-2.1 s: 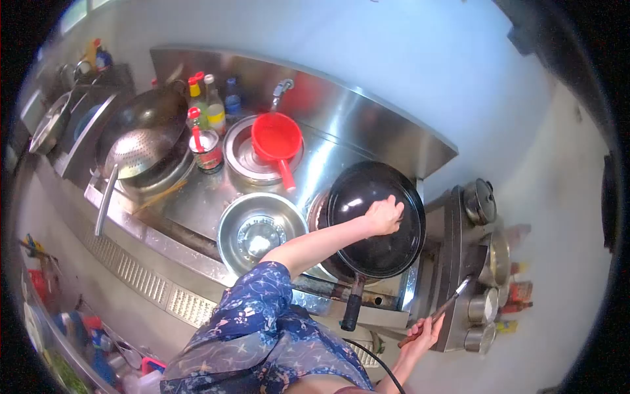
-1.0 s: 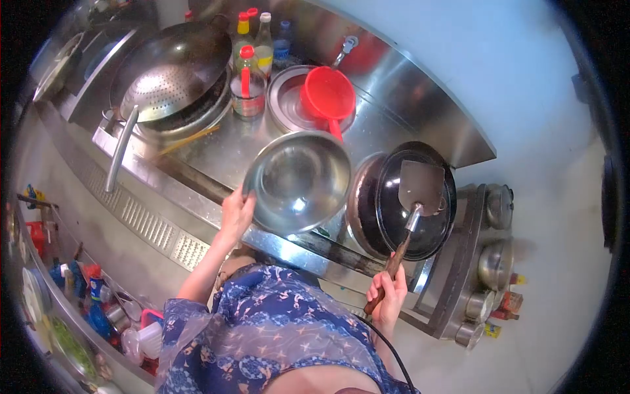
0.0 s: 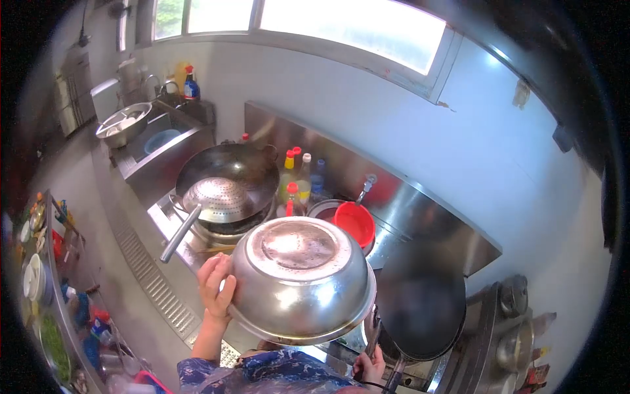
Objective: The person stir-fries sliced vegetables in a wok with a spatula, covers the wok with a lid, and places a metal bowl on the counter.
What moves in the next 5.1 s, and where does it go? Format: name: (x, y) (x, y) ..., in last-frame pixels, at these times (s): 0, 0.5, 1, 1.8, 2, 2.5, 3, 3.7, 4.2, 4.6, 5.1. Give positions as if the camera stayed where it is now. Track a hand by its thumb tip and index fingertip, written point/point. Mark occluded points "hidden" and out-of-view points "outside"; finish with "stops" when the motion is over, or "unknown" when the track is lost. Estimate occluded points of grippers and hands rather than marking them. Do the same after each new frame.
stainless steel bowl: (300, 278) (272, 264) (271, 301) (271, 299) (270, 300) (272, 295) stops
metal spatula with wooden handle: (375, 330) (368, 311) (362, 314) (351, 320) (353, 320) (350, 324) (350, 321) stops
left hand: (238, 277)/(236, 273) (224, 273)/(220, 262) (236, 309)/(239, 308) (248, 299)/(240, 282) (261, 339)/(273, 331) (250, 359)/(272, 352) (245, 366)/(271, 352) (243, 365)/(273, 349) (244, 366)/(272, 348) (245, 365)/(270, 349) (249, 361)/(271, 349)
right hand: (360, 355)/(369, 341) (352, 353)/(359, 342) (350, 356)/(354, 344) (340, 364)/(347, 350) (340, 365)/(348, 350) (340, 366)/(347, 351) (341, 361)/(349, 348) (337, 358)/(344, 345) stops

